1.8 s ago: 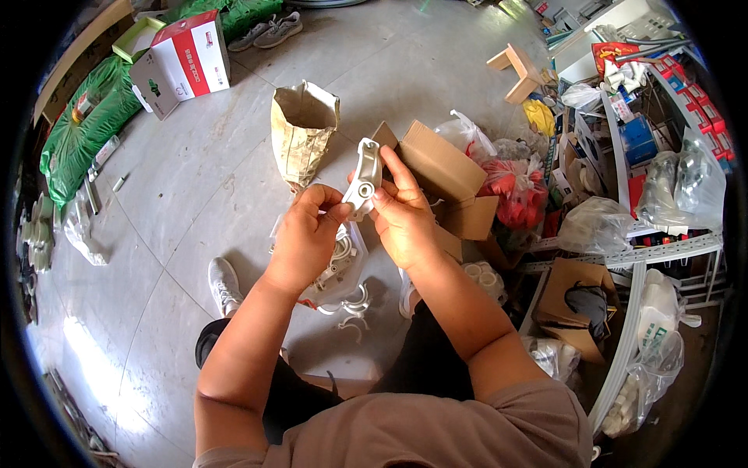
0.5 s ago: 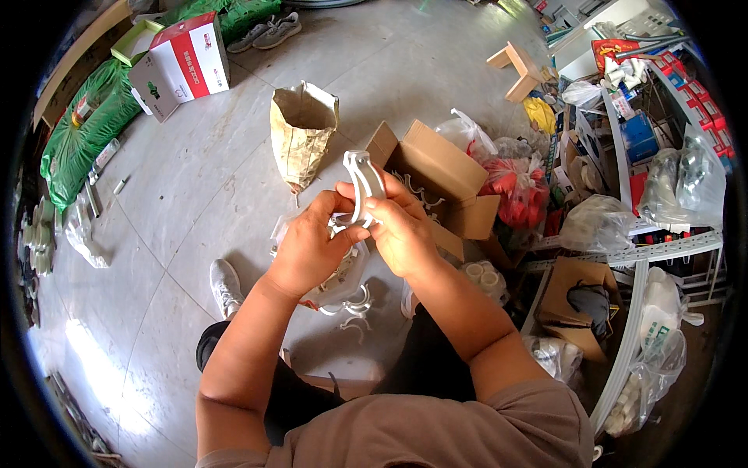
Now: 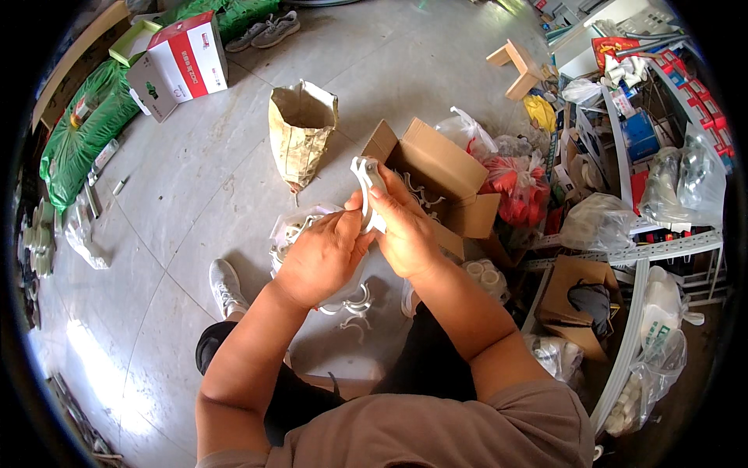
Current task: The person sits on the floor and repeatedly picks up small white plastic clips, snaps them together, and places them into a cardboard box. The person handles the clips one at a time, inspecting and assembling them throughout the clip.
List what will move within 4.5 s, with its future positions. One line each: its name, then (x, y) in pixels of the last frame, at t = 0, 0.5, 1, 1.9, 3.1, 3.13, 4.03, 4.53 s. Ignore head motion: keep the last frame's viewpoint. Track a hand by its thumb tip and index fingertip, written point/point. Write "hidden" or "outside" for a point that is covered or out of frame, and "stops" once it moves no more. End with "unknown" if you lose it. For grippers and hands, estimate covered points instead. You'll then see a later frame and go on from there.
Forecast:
white plastic pipe clip: (370, 193) (383, 204) (375, 226) (371, 228) (357, 226) (358, 227) (365, 248) (362, 253)
left hand: (369, 241)/(358, 216) (372, 237)/(367, 212) (336, 192)/(347, 205) (334, 190)/(342, 192) (329, 204)/(332, 204) (330, 205)/(333, 205) (323, 202)/(327, 203) (329, 222)/(324, 230)
right hand: (381, 189)/(365, 165) (399, 180)/(376, 183) (385, 202)/(357, 207) (381, 207)/(360, 216) (360, 206)/(345, 217) (361, 206)/(345, 216) (365, 216)/(349, 234) (358, 217)/(346, 233)

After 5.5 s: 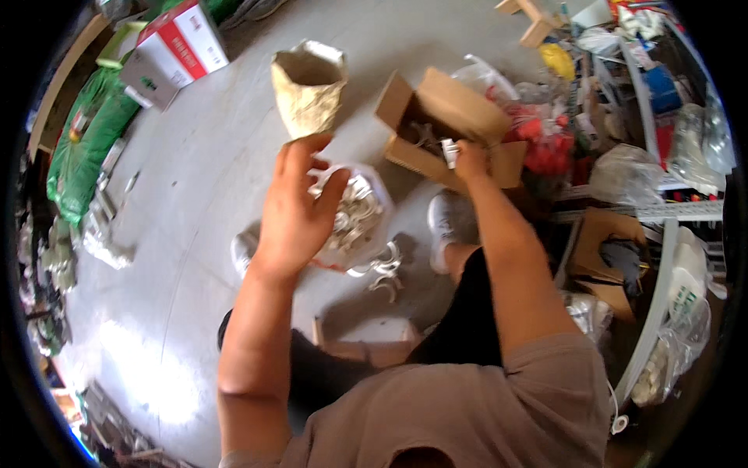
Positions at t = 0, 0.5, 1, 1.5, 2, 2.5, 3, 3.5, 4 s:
white plastic pipe clip: hidden hidden (360, 183) (415, 165) (414, 161) (394, 181) (389, 184) (393, 187) (433, 159)
left hand: (340, 175)/(324, 143) (335, 169)/(328, 145) (329, 165)/(328, 158) (376, 207)/(387, 165) (365, 195)/(369, 140) (345, 149)/(352, 156) (355, 158)/(355, 151) (356, 156)/(360, 158) (367, 174)/(366, 172)
right hand: (453, 154)/(452, 145) (345, 257)/(354, 245) (369, 178)/(350, 162) (430, 112)/(405, 95) (436, 121)/(402, 124) (397, 148)/(386, 159) (391, 153)/(378, 163) (397, 149)/(381, 163) (456, 112)/(424, 114)

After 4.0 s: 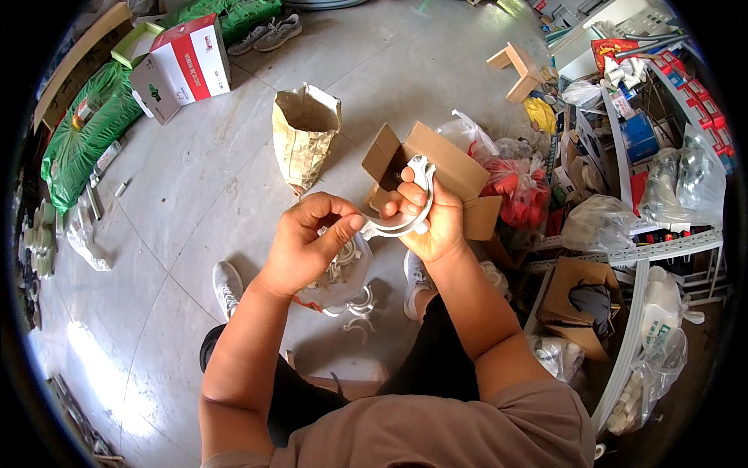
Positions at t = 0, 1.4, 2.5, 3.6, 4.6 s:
white plastic pipe clip: hidden hidden (350, 253) (374, 239) (370, 245)
left hand: (356, 223)/(355, 221) (318, 190)/(318, 177) (302, 182)/(305, 174) (338, 205)/(337, 215) (345, 218)/(342, 226)
right hand: (439, 173)/(411, 173) (321, 263)/(319, 260) (347, 231)/(338, 237) (376, 213)/(370, 223) (371, 222)/(361, 227)

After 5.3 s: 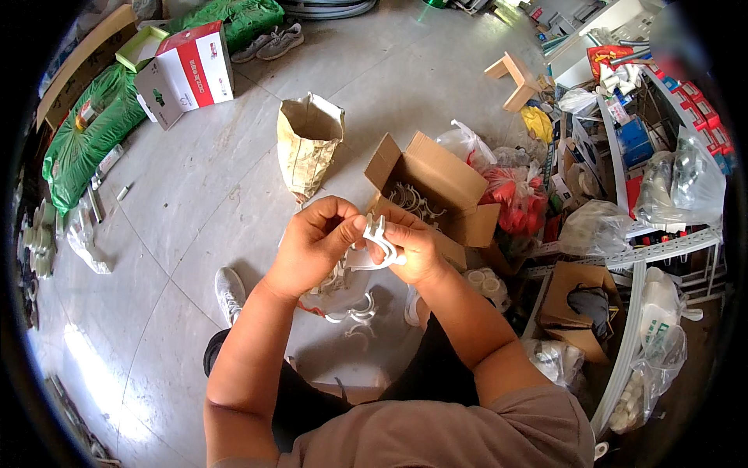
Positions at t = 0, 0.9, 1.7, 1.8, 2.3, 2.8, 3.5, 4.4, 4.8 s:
white plastic pipe clip: (382, 247) (384, 233) (373, 222) (371, 223) (372, 228) (365, 230) (366, 231) (372, 229) (372, 217)
left hand: (359, 223)/(360, 224) (354, 218)/(358, 218) (351, 208)/(355, 219) (353, 211)/(355, 220) (356, 221)/(361, 214) (354, 220)/(354, 209) (353, 220)/(353, 206) (357, 216)/(356, 205) (349, 212)/(352, 203)
right hand: (386, 225)/(381, 231) (418, 190)/(403, 180) (380, 225)/(380, 217) (379, 228)/(379, 220) (380, 232)/(382, 220) (374, 236)/(376, 226) (375, 239)/(377, 225) (379, 236)/(383, 222) (378, 223)/(379, 211)

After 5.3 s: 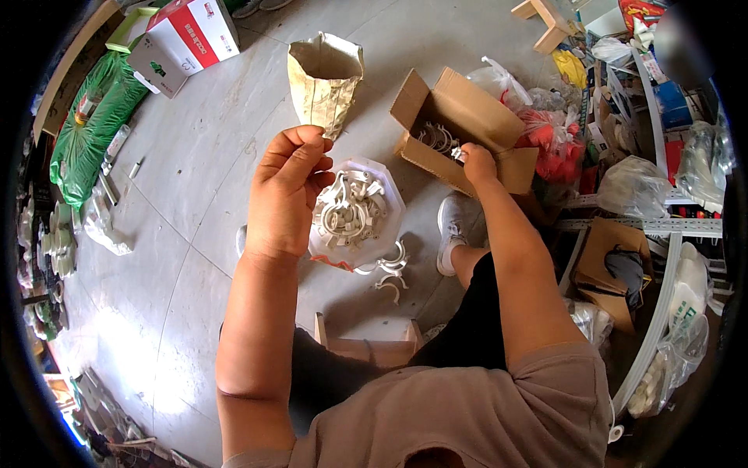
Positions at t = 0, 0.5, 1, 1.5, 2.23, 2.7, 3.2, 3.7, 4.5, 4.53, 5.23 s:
white plastic pipe clip: hidden hidden (364, 199) (392, 175) (402, 173) (403, 173) (391, 176) (392, 154) (421, 157) (421, 157) (420, 178)
left hand: (310, 138)/(318, 132) (282, 133)/(290, 127) (291, 133)/(297, 130) (374, 179)/(364, 183) (382, 166)/(398, 171) (396, 174)/(401, 171) (412, 205)/(374, 181) (412, 195)/(379, 180) (406, 194)/(398, 175) (407, 194)/(399, 175) (378, 138)/(386, 158)
right hand: (461, 154)/(461, 148) (345, 195)/(335, 185) (372, 204)/(367, 193) (397, 185)/(390, 171) (419, 149)/(426, 119) (425, 146)/(427, 132) (391, 175)/(399, 154) (411, 148)/(402, 125) (435, 131)/(415, 137) (437, 130)/(416, 137) (431, 149)/(409, 163)

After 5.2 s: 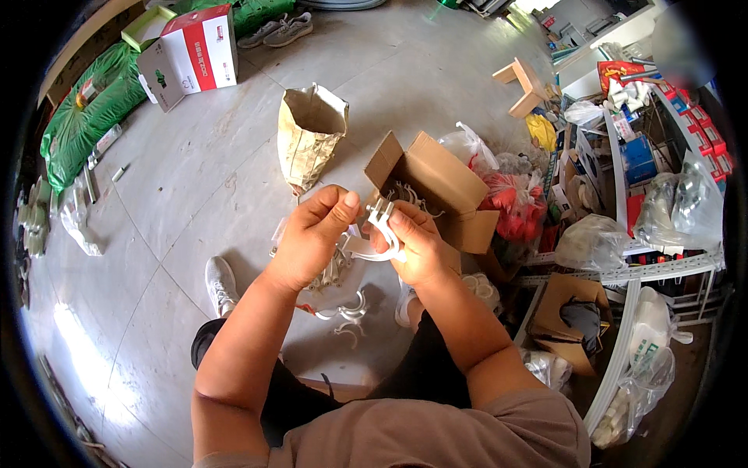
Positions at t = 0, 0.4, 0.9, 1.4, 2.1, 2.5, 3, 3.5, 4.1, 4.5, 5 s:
white plastic pipe clip: (386, 235) (378, 234) (380, 236) (376, 234) (373, 237) (361, 235) (367, 240) (425, 211) hidden hidden hidden
white plastic pipe clip: hidden hidden hidden hidden hidden hidden hidden hidden hidden (313, 235) (363, 240)
left hand: (355, 198)/(359, 215) (355, 197)/(362, 203) (353, 203)/(357, 203) (359, 217)/(365, 205) (353, 218)/(355, 198) (351, 216)/(347, 211) (335, 203)/(332, 198) (266, 187)/(267, 180) (266, 186)/(265, 180) (252, 182)/(251, 176) (302, 194)/(308, 193)
right hand: (398, 211)/(378, 221) (389, 210)/(371, 220) (389, 214)/(374, 223) (387, 216)/(373, 223) (382, 222)/(370, 227) (369, 230)/(359, 232) (371, 215)/(359, 220) (424, 212)/(428, 206) (303, 256)/(307, 245) (316, 229)/(309, 223) (374, 205)/(354, 209)

